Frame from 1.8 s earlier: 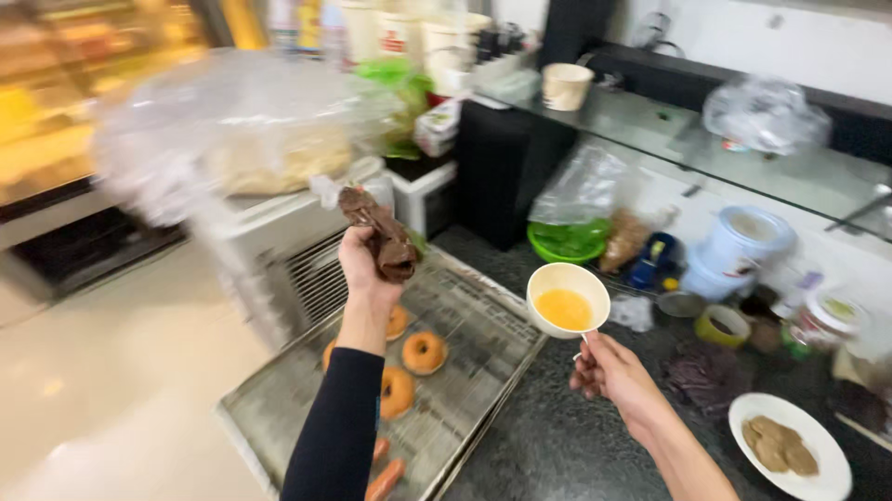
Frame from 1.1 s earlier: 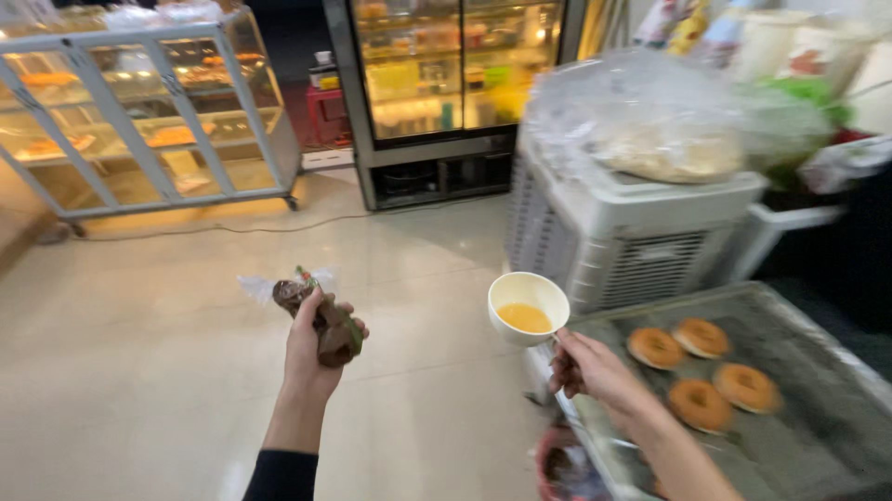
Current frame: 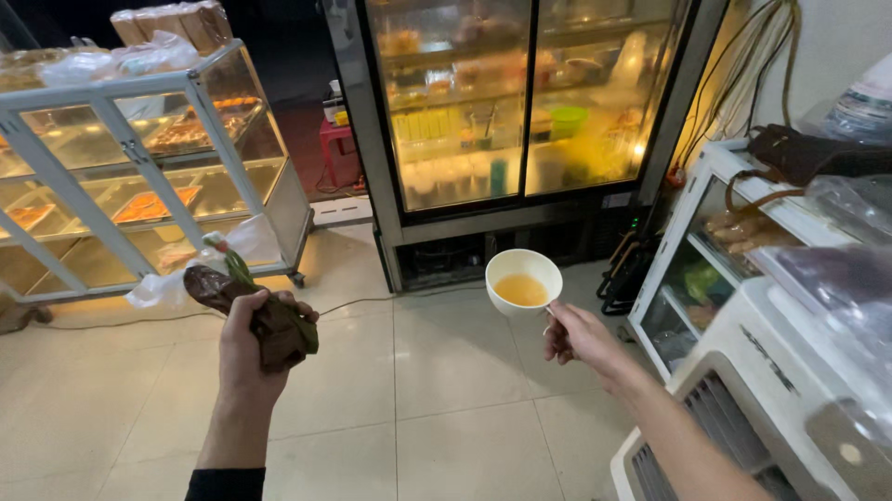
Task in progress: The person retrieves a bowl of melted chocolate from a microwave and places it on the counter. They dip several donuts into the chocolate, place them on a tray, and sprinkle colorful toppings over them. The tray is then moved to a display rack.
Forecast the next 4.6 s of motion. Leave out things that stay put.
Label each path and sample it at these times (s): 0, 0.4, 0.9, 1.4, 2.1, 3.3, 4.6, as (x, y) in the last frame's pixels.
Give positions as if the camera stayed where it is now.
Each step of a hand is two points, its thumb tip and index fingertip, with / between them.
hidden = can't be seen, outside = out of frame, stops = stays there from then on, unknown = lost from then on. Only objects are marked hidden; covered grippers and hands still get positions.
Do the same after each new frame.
white cup of beaten egg: (523, 283) (545, 162) (531, 104) (482, 98) (478, 115) (410, 168) (393, 156)
brown and green piping bags: (256, 309) (365, 151) (396, 84) (383, 74) (385, 65) (386, 160) outside
sliding glass fridge door: (453, 104) (453, 104) (453, 104) (485, 52) (485, 50) (480, 109) (480, 109)
left hand: (261, 293)/(277, 297) (370, 141)/(382, 149) (408, 76)/(409, 74) (394, 73)/(384, 75) (397, 60)/(376, 58) (392, 157)/(386, 161) outside
right hand: (556, 302)/(553, 331) (572, 176)/(573, 196) (558, 110)/(561, 127) (506, 100)/(512, 112) (500, 117)/(504, 127) (418, 171)/(417, 180) outside

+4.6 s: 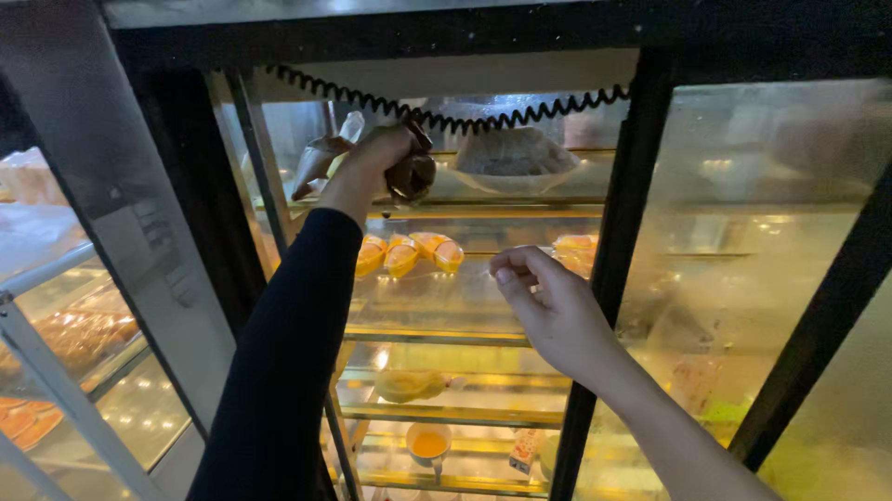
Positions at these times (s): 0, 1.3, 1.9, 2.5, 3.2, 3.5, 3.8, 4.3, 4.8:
sliding glass fridge door: (732, 278) (681, 407) (629, 445) outside hidden hidden hidden hidden hidden
left hand: (416, 138)/(420, 146) (372, 406)/(372, 380) outside/(284, 473) outside unknown
right hand: (498, 278)/(495, 268) (503, 431)/(475, 393) (416, 446)/(392, 407) outside outside outside outside outside outside

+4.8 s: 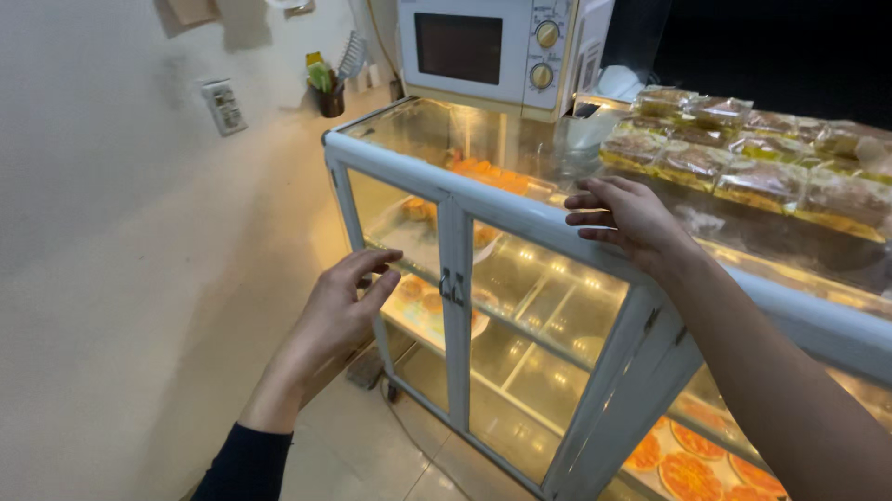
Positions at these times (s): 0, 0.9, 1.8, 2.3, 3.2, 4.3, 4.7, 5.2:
microwave door: (463, 50) (528, 68) (551, 64) (494, 67) (476, 123) hidden hidden hidden
green bowl of melted chocolate: hidden hidden hidden outside (663, 48) (666, 268) outside outside
left hand: (396, 275)/(397, 256) (654, 13)/outside (683, 25)/outside (508, 11)/(495, 4) (608, 158)/(607, 135) (574, 173)/(591, 163) outside outside
right hand: (595, 181)/(580, 186) (638, 154)/(666, 131) (656, 149)/(682, 135) (662, 77)/(689, 64) (668, 76)/(641, 102) (823, 408)/(817, 406) outside outside

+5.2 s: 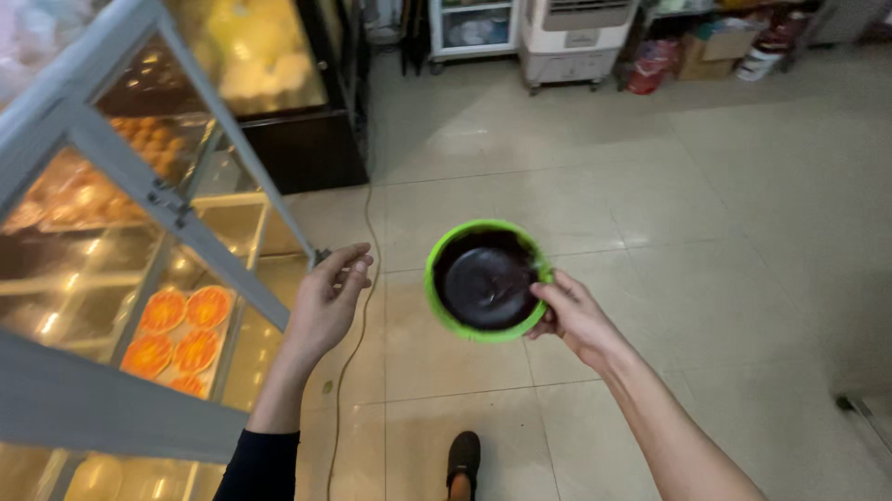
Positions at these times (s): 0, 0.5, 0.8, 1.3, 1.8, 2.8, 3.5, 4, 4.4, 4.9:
green bowl of melted chocolate: (488, 280) (719, 255) (862, 208) outside outside outside outside outside outside outside
left hand: (363, 262)/(367, 245) (585, 232)/(589, 222) (732, 167)/(733, 159) (772, 45)/(768, 43) outside outside outside outside outside outside
right hand: (544, 283)/(540, 286) (754, 291)/(746, 293) outside/(889, 249) outside outside outside outside outside outside outside

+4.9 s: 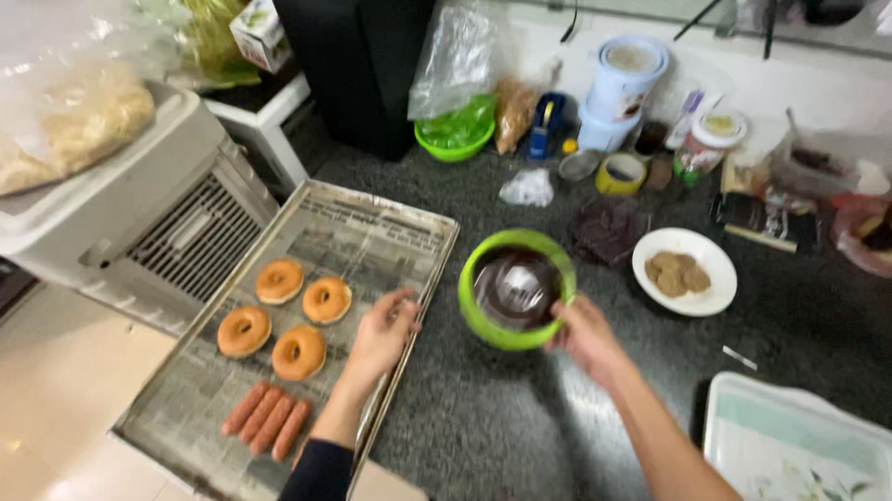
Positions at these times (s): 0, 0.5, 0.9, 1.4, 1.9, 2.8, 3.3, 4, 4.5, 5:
green bowl of melted chocolate: (517, 289) (530, 284) (475, 309) (471, 317) stops
ring donut: (298, 354) (298, 354) (298, 354) (298, 354) (298, 354) (419, 295) (492, 324) (452, 298) (473, 332) (474, 334)
left hand: (410, 308)/(412, 292) (401, 303)/(405, 287) (395, 299)/(401, 287) (343, 302)/(346, 293) (278, 347)/(272, 354) (430, 324)/(400, 267) (475, 369)/(483, 322) (464, 318)/(447, 293) (479, 351)/(468, 331) (478, 354)/(467, 334)
right hand: (563, 306)/(557, 300) (559, 310)/(554, 300) (525, 326)/(518, 316) (514, 328)/(506, 324) (527, 308)/(534, 319) (438, 288)/(421, 278) (522, 280)/(472, 309) (543, 306)/(534, 322) (553, 326)/(542, 342) (556, 328)/(543, 344)

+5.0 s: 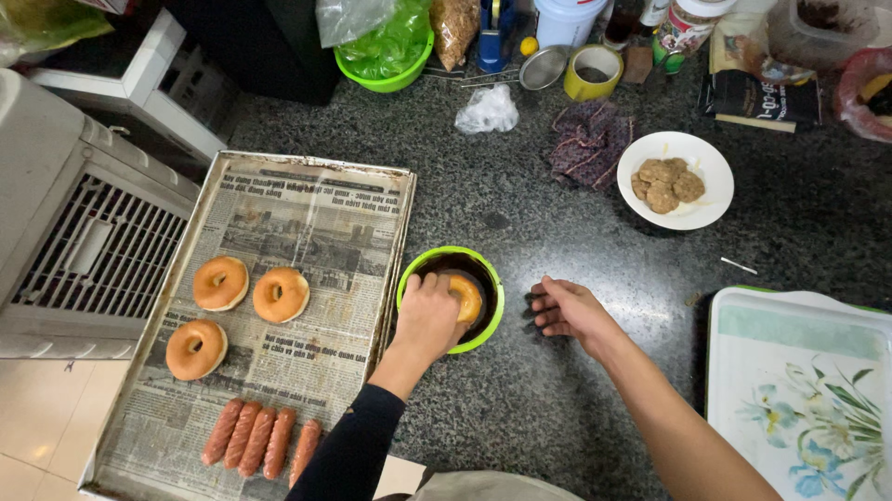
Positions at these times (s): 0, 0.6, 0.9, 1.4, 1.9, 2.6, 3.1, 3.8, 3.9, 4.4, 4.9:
ring donut: (457, 299) (457, 300) (458, 301) (459, 301) (459, 301) (448, 299) (402, 308) (332, 349) (343, 340) (450, 305) (454, 308)
left hand: (465, 326)/(449, 308) (464, 326)/(450, 307) (465, 324)/(451, 306) (467, 324)/(450, 304) (467, 323)/(451, 306) (471, 316)/(445, 297) (370, 309)/(400, 290) (297, 348)/(335, 322) (307, 338)/(347, 315) (463, 325)/(446, 302) (464, 327)/(449, 308)
right hand: (546, 277)/(535, 294) (548, 278)/(536, 293) (548, 279)/(536, 294) (549, 279)/(536, 294) (550, 281)/(537, 295) (546, 278)/(532, 291) (506, 280)/(490, 278) (395, 325)/(374, 309) (409, 314)/(388, 302) (560, 268)/(545, 263) (560, 274)/(544, 274)

